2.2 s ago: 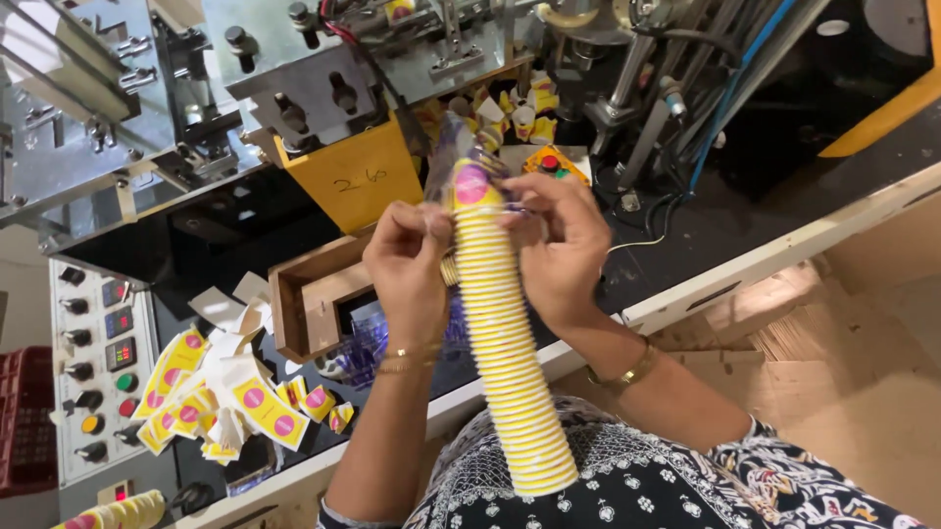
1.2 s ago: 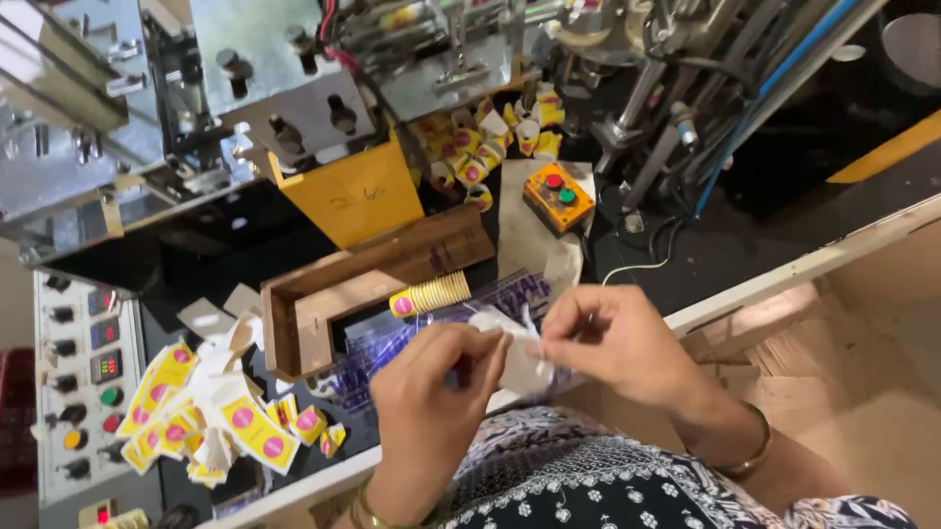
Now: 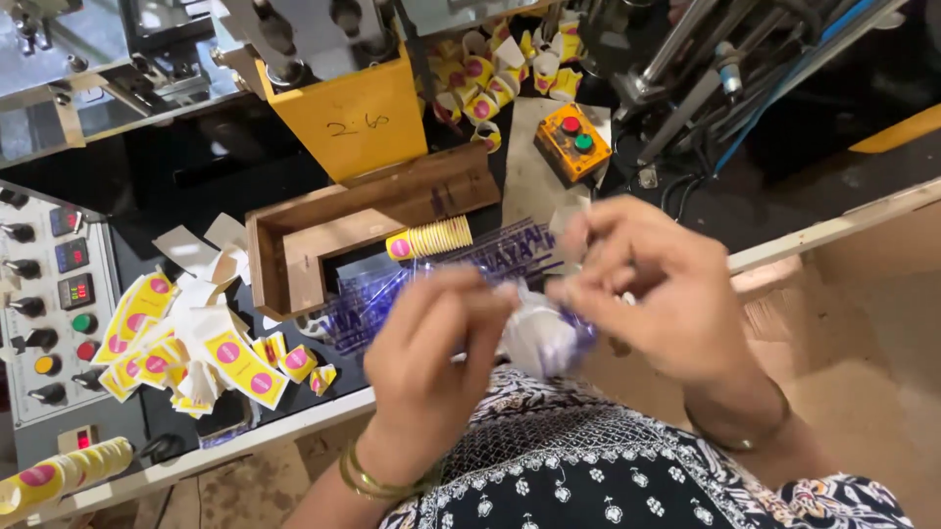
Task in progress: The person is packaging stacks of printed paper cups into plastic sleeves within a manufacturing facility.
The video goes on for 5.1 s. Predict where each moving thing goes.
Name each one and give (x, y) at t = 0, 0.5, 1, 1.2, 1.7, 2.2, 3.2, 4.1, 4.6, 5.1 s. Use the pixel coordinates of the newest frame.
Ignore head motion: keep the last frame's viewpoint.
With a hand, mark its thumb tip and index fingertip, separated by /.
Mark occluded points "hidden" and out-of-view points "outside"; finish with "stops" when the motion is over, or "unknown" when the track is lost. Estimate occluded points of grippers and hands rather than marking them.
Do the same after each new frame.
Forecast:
long stack of yellow paper cups: (540, 338) (511, 340) (444, 363) (454, 356) (479, 339) (488, 340) (466, 330) (388, 472) outside hidden
clear plastic sleeve with purple print: (544, 338) (513, 340) (445, 359) (454, 350) (478, 328) (488, 334) (463, 326) (386, 471) outside hidden
left hand: (513, 309)/(497, 308) (462, 360)/(478, 318) (424, 314)/(449, 325) (458, 369)/(462, 352) (474, 350)/(469, 325) (460, 332)/(464, 316) (411, 309)/(375, 298) (394, 492)/(373, 470) outside (410, 325)/(408, 294)
right hand: (568, 296)/(592, 296) (553, 305)/(538, 287) (492, 399)/(478, 390) (487, 377)/(469, 373) (477, 355)/(484, 316) (498, 337)/(510, 325) (490, 334)/(517, 342) (477, 222)/(495, 238) (470, 180)/(492, 190) (505, 238)/(518, 268)

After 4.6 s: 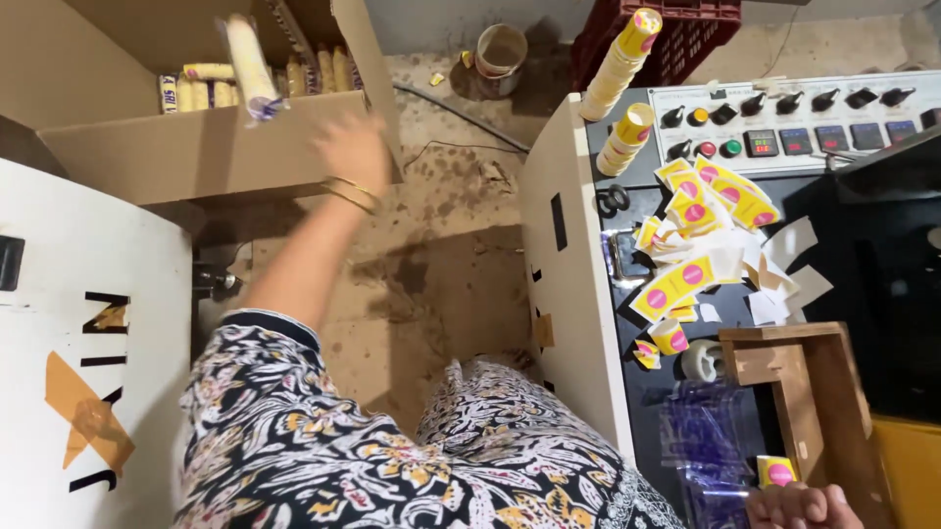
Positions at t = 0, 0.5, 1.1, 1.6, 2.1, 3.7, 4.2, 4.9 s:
short stack of yellow paper cups: (778, 475) (778, 475) (774, 470) (829, 380) (819, 364) stops
long stack of yellow paper cups: hidden hidden hidden outside outside outside (834, 501) (835, 442)
left hand: (376, 145)/(374, 130) (670, 406)/(708, 413) (751, 504)/outside (802, 408)/(830, 445) outside outside (814, 496)/outside (820, 465)/(859, 510)
right hand: (826, 501)/outside outside (709, 526)/(722, 527) (678, 514)/(707, 518) outside outside outside outside

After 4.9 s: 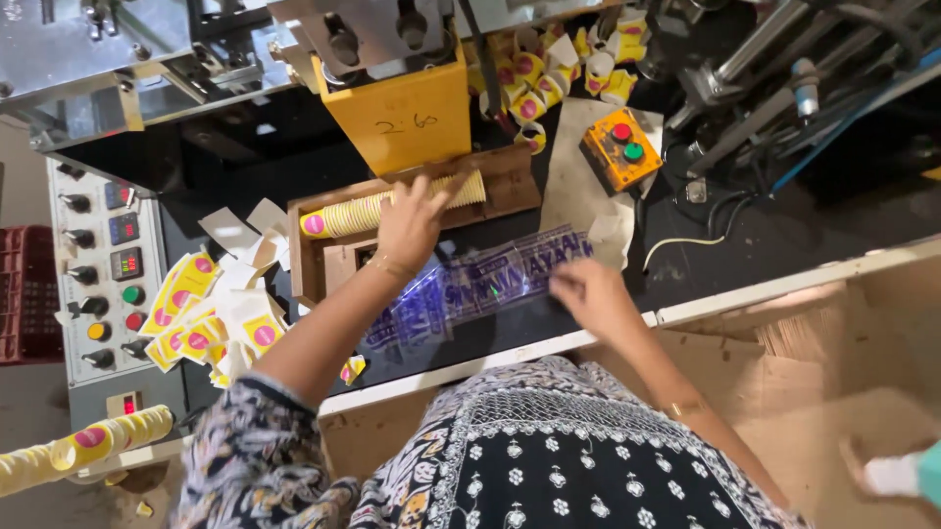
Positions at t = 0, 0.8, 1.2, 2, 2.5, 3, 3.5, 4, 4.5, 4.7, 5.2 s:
short stack of yellow paper cups: (341, 219) (326, 209) (329, 202) (331, 220) stops
long stack of yellow paper cups: (412, 201) (382, 199) (379, 188) (380, 208) stops
small stack of a few yellow paper cups: hidden hidden (483, 165) (438, 247) stops
clear plastic sleeve with purple print: hidden hidden (464, 270) (468, 285) (461, 286) (479, 279) (537, 277) (571, 282) (523, 272) (507, 296) (497, 305)
left hand: (434, 212)/(464, 185) (457, 211)/(448, 174) (464, 208)/(457, 169) (432, 300)/(423, 289) (428, 282)/(434, 268) (388, 271)/(385, 249) (477, 296)/(468, 287) (425, 318)/(420, 298) (381, 277)/(392, 284) (377, 277)/(383, 286) (349, 275)/(356, 299)
right hand: (554, 286)/(558, 278) (475, 201)/(479, 195) (506, 209)/(513, 203) (502, 287)/(501, 262) (498, 287)/(491, 264) (576, 254)/(579, 253) (630, 233)/(616, 225) (796, 196)/(790, 204) (700, 235)/(697, 232) (652, 270)/(652, 264) (647, 292)/(650, 289)

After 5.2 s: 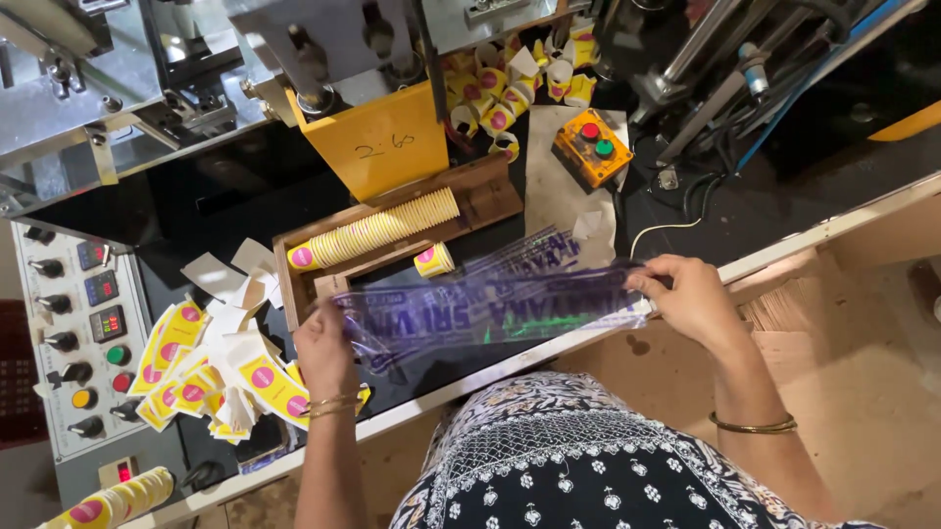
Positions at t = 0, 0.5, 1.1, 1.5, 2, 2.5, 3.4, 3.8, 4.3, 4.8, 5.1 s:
clear plastic sleeve with purple print: (493, 313) (501, 302) (532, 306) (500, 318) (501, 328) (508, 342) (503, 329) (499, 310) (501, 306) (491, 311) (492, 316)
left hand: (341, 304)/(351, 327) (364, 321)/(367, 321) (480, 308)/(480, 312) (481, 310)/(475, 324) (484, 314)/(481, 300) (490, 319)/(491, 305) (474, 297)/(464, 296) (484, 299)/(462, 256) (505, 320)/(478, 260) (480, 305)/(457, 255) (491, 310)/(472, 258)
right hand: (632, 282)/(635, 279) (636, 270)/(636, 270) (490, 328)/(490, 310) (513, 318)/(512, 306) (512, 327)/(511, 295) (513, 306)/(508, 297) (506, 328)/(512, 304) (502, 297)/(496, 267) (506, 286)/(516, 284) (499, 283)/(490, 266) (496, 287)/(492, 272)

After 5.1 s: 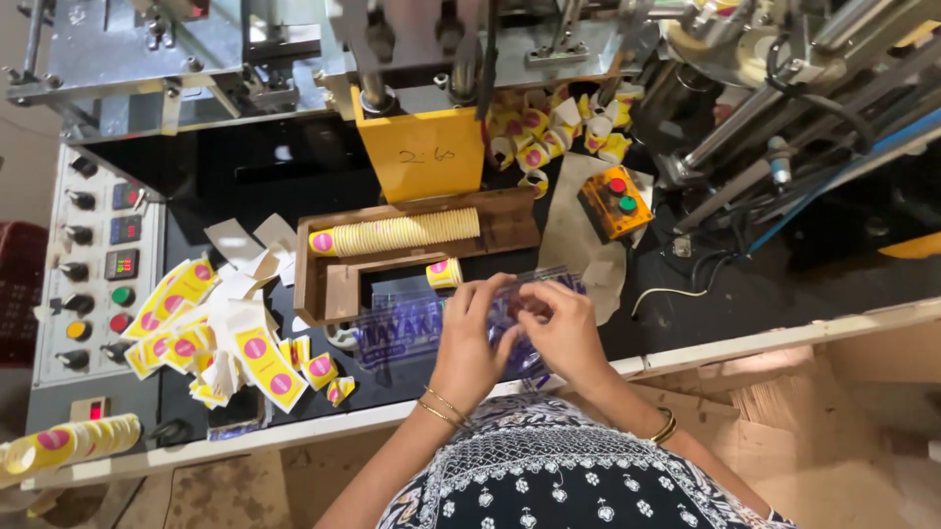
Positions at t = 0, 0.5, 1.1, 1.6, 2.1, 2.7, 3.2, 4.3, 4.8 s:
long stack of yellow paper cups: (394, 232) (394, 232) (394, 232) (394, 232) (394, 232) (422, 240) (406, 334) (572, 406) (564, 434)
clear plastic sleeve with purple print: (515, 335) (502, 338) (488, 340) (485, 316) (591, 318) (494, 301) (510, 312) (568, 224) (560, 419)
left hand: (512, 331)/(508, 277) (489, 334)/(489, 282) (472, 309)/(469, 303) (462, 291)/(455, 294) (359, 286)/(355, 271) (341, 252)/(344, 221) (406, 198)/(432, 174) (528, 309)/(516, 273) (529, 478)/(509, 465)
right hand: (520, 311)/(520, 296) (498, 308)/(500, 299) (493, 303)/(490, 296) (519, 307)/(515, 306) (579, 274)/(583, 279) (513, 277)/(511, 285) (589, 296)/(569, 292) (636, 348)/(650, 368) (617, 520)/(633, 510)

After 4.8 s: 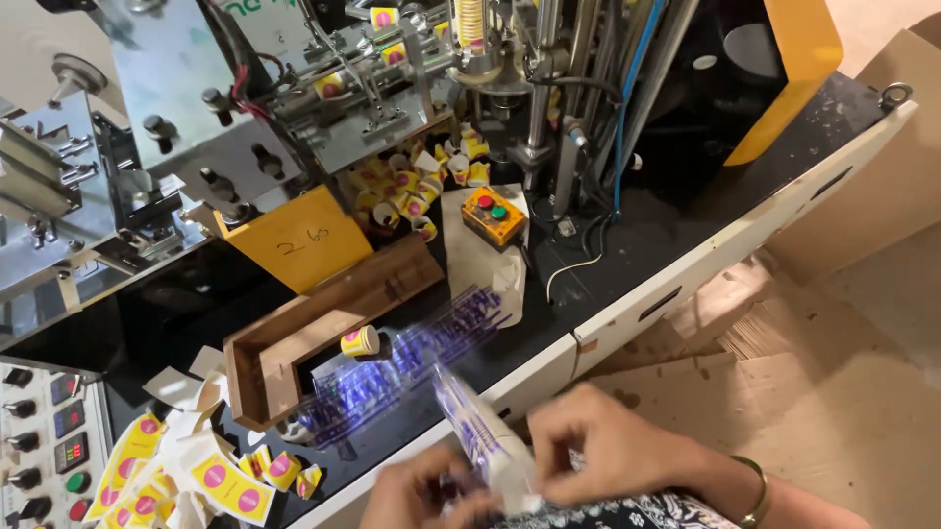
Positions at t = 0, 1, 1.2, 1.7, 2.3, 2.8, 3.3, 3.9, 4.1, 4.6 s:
long stack of yellow paper cups: (485, 438) (436, 445) (427, 443) (454, 417) (448, 429) (456, 426) (436, 417) (513, 400) (465, 386) (505, 349)
clear plastic sleeve with purple print: (478, 426) (450, 441) (437, 440) (458, 408) (453, 419) (468, 417) (455, 408) (556, 391) (510, 374) (530, 338)
left hand: (483, 494)/(461, 491) (412, 475)/(413, 426) (408, 439)/(414, 463) (462, 428)/(456, 418) (441, 409)/(432, 392) (452, 410)/(451, 410) (408, 387)/(412, 388) (393, 368)/(400, 352) (357, 351)/(368, 337) (301, 350)/(298, 336)
right hand: (538, 491)/(550, 476) (496, 399)/(495, 399) (501, 444)/(489, 447) (456, 405)/(460, 381) (462, 418)/(461, 399) (464, 427)/(477, 395) (499, 403)/(513, 403) (611, 275)/(619, 324) (559, 275)/(575, 318) (567, 253)/(556, 266)

